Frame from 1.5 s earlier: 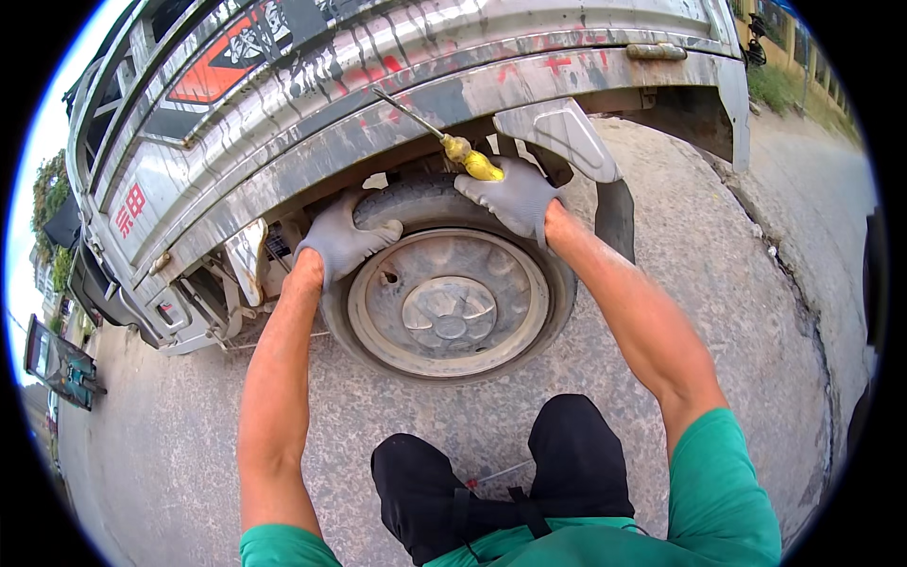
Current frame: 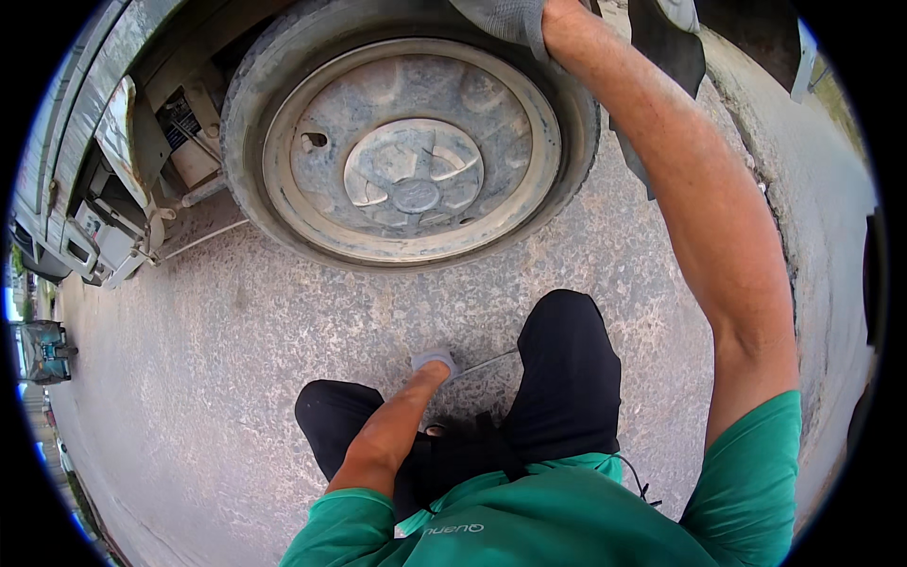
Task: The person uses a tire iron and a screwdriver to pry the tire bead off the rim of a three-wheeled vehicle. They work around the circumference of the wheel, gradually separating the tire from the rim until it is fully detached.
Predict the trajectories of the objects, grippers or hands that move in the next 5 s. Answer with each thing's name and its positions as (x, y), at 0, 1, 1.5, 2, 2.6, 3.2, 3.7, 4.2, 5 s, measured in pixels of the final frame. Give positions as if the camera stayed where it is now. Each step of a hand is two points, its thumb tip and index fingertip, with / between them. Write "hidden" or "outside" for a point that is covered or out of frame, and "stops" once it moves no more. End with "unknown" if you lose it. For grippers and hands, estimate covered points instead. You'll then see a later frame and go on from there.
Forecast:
flat steel tire iron: (471, 369) (312, 240) (96, 48) hidden (279, 67) hidden outside hidden (170, 127)
wheel with dusty black tire: (411, 139) (413, 133) (417, 134) (412, 132) (412, 126) (412, 134) (415, 133) (430, 125) (410, 134)
left hand: (455, 366)/(444, 362) (273, 327)/(279, 267) (127, 185)/(161, 117) (143, 84)/(174, 65) (218, 212)/(234, 160) (171, 72)/(202, 64) (164, 173)/(207, 108) (186, 92)/(235, 61) (200, 205)/(239, 212)
right hand: (411, 31)/(456, 50) outside/(448, 2) outside outside/(429, 0) outside outside outside outside/(494, 7) outside

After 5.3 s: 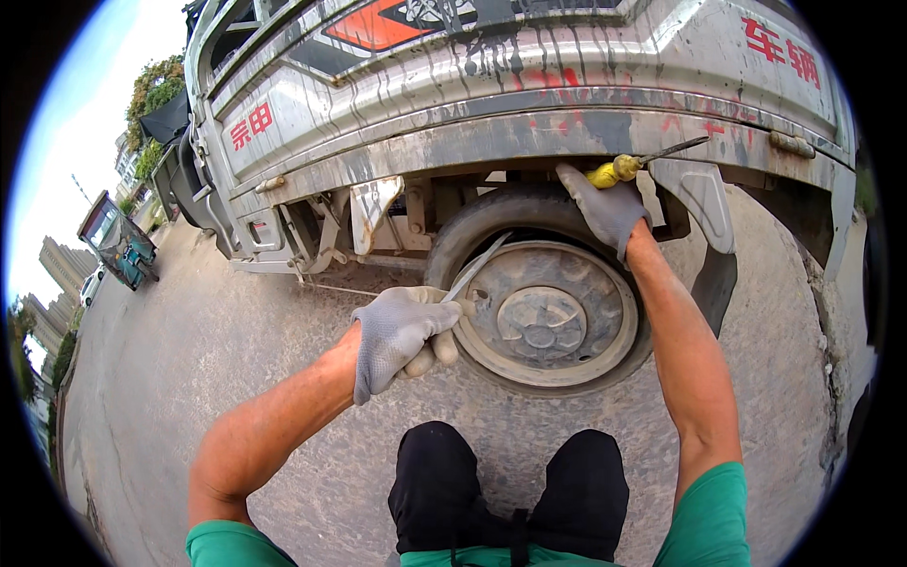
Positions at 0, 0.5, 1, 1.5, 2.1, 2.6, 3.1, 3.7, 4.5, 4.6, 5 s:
yellow-handled screwdriver: (633, 164) (651, 171) (659, 191) (678, 220) (691, 230) (699, 220) (654, 232) (684, 260) (621, 299) (616, 301) (603, 295)
flat steel tire iron: (466, 278) (466, 278) (487, 258) (519, 288) (524, 289) (525, 294) (512, 295) (500, 299) (548, 303) stops
left hand: (452, 307)/(463, 313) (455, 302)/(468, 310) (484, 278)/(480, 296) (519, 317)/(517, 322) (527, 331)/(517, 323) (527, 327)/(523, 322) (518, 324)/(516, 320) (512, 325)/(513, 320) (561, 337)/(561, 325) (560, 336)/(554, 317) (562, 340)/(551, 318)
right hand: (560, 169)/(566, 187) (570, 177)/(574, 189) (583, 185)/(590, 210) (607, 193)/(604, 208) (617, 194)/(611, 202) (622, 192)/(618, 201) (628, 217)/(630, 202) (639, 263)/(643, 270) (629, 329)/(623, 324) (625, 329)/(621, 319) (617, 320)/(605, 316)

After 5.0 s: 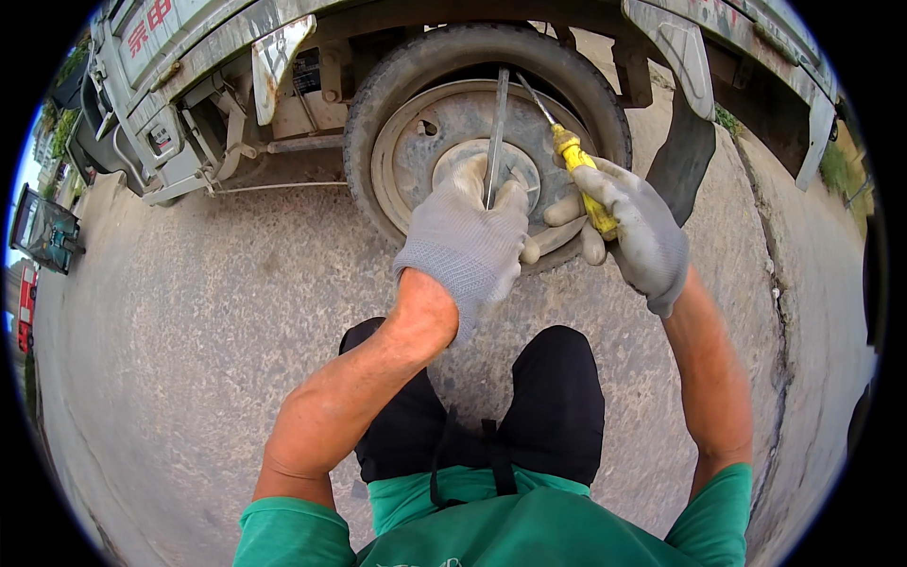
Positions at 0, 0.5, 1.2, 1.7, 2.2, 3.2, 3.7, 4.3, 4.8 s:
yellow-handled screwdriver: (564, 140) (563, 141) (575, 136) (571, 137) (550, 133) (543, 134) (527, 146) (514, 143) (524, 144)
flat steel tire iron: (495, 146) (513, 143) (529, 132) (535, 141) (517, 151) (508, 158) (488, 165) (452, 157) (397, 184)
left hand: (522, 185)/(499, 169) (528, 195)/(505, 178) (558, 191)/(533, 174) (555, 197)/(528, 173) (534, 208)/(508, 177) (517, 219)/(500, 181) (488, 223)/(482, 193) (438, 213)/(439, 189) (335, 280)/(368, 254)
right hand: (587, 165)/(565, 171) (585, 161)/(550, 166) (604, 161)/(569, 160) (590, 155)/(562, 155) (564, 160)/(549, 177) (547, 164)/(538, 169) (512, 183)/(530, 162) (502, 179)/(517, 155) (507, 180)/(518, 156)

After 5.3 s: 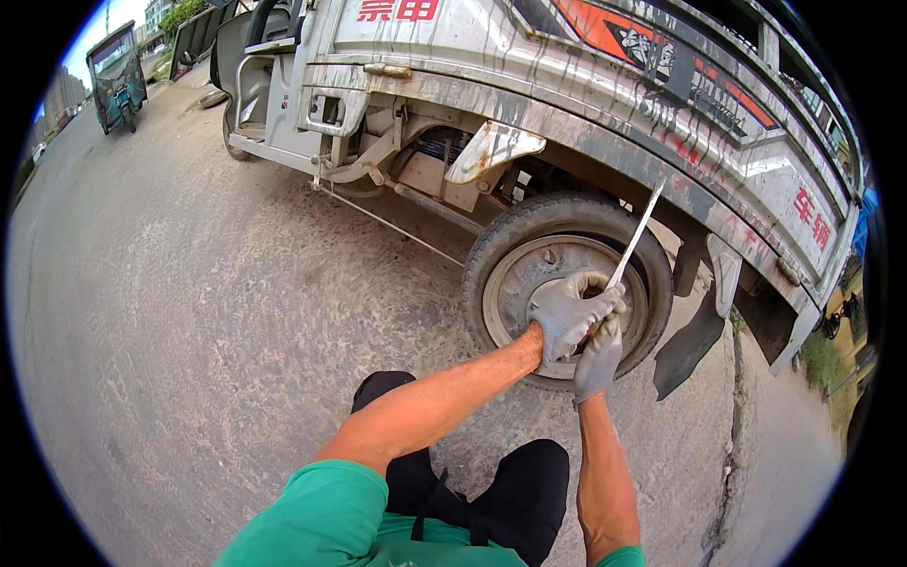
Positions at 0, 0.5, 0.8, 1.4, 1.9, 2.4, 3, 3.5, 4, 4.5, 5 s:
yellow-handled screwdriver: (602, 320) (610, 294) (605, 304) (595, 321) (590, 296) (588, 286) (585, 281) (584, 279) (584, 286) stops
flat steel tire iron: (626, 258) (641, 263) (645, 271) (619, 276) (545, 355) (557, 405) (639, 388) (685, 333) (683, 327) (688, 330) (678, 340)
left hand: (611, 293)/(614, 290) (618, 300)/(624, 298) (613, 305)/(619, 291) (612, 294)/(601, 282) (600, 311)/(595, 281) (594, 304)/(593, 277) (587, 286)/(596, 264) (590, 285)/(599, 265) (584, 294)/(600, 269) stops
right hand: (604, 316)/(594, 306) (595, 319)/(597, 303) (582, 322)/(592, 304) (556, 324)/(570, 307) (525, 362)/(533, 351) (560, 442)/(559, 434) (657, 430)/(647, 419) (725, 357)/(713, 357) (722, 347)/(714, 351) (725, 347)/(717, 350) (714, 368)/(707, 364)

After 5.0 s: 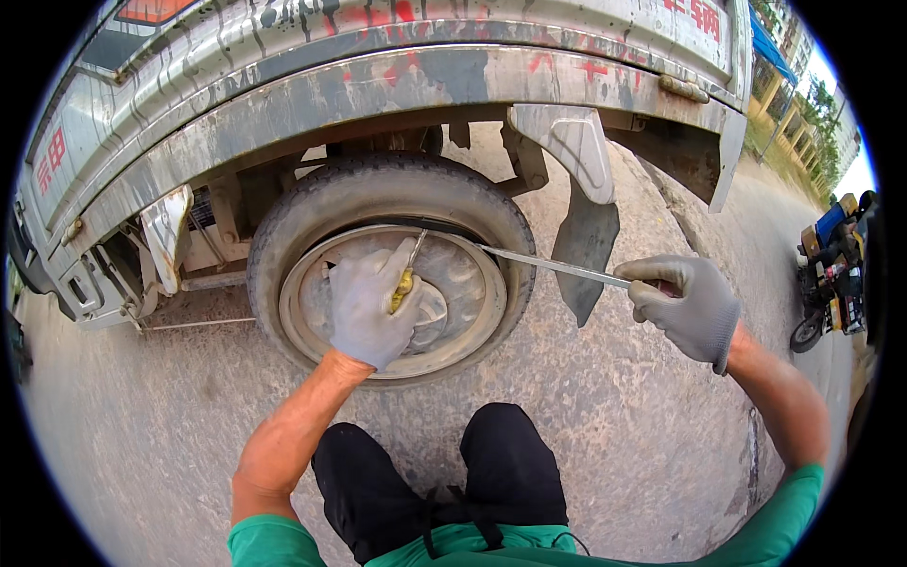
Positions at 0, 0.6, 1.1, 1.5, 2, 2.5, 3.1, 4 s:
yellow-handled screwdriver: (407, 276) (412, 274) (406, 278) (397, 276) (401, 276) (381, 274) (376, 274) (386, 280)
flat steel tire iron: (570, 269) (575, 279) (570, 251) (548, 290) (525, 322) (450, 311) (546, 292) (571, 246)
left hand: (415, 289)/(415, 245) (420, 285)/(420, 242) (414, 286)/(411, 243) (409, 285)/(398, 243) (415, 284)/(399, 243) (397, 280)/(369, 247) (396, 278)/(375, 250) (401, 283)/(385, 253)
right hand: (642, 288)/(629, 278) (643, 309)/(611, 284) (643, 264)/(610, 253) (602, 337)/(587, 307) (550, 394)/(549, 348) (443, 376)/(456, 338) (586, 350)/(578, 327) (631, 247)/(618, 253)

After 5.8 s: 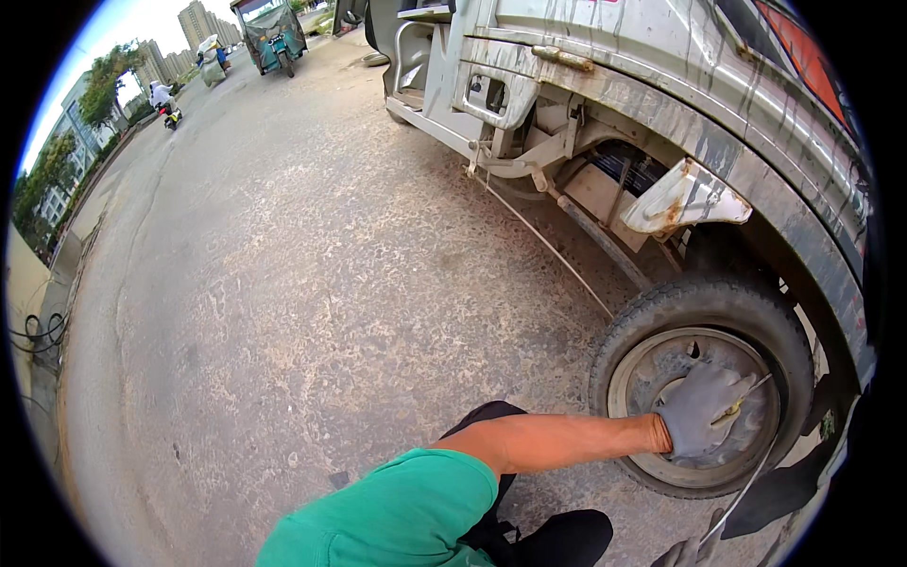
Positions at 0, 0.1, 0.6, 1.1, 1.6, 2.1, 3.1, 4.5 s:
yellow-handled screwdriver: (735, 405) (726, 393) (730, 403) (724, 400) (726, 402) (719, 402) (722, 398) (711, 382)
flat steel tire iron: (743, 492) (745, 474) (748, 503) (751, 526) (771, 489) (772, 497) (693, 470) (744, 518)
left hand: (726, 412)/(746, 374) (721, 403)/(737, 362) (720, 408)/(739, 375) (720, 410)/(748, 379) (722, 413)/(749, 382) (714, 412)/(743, 382) (719, 409)/(744, 377) (710, 397)/(731, 362)
right hand: (693, 541)/(716, 515) (698, 526)/(720, 499) outside/(739, 539) outside/(743, 559) (781, 538)/(778, 516) (781, 544)/(779, 527) (639, 485)/(672, 479) outside/(740, 554)

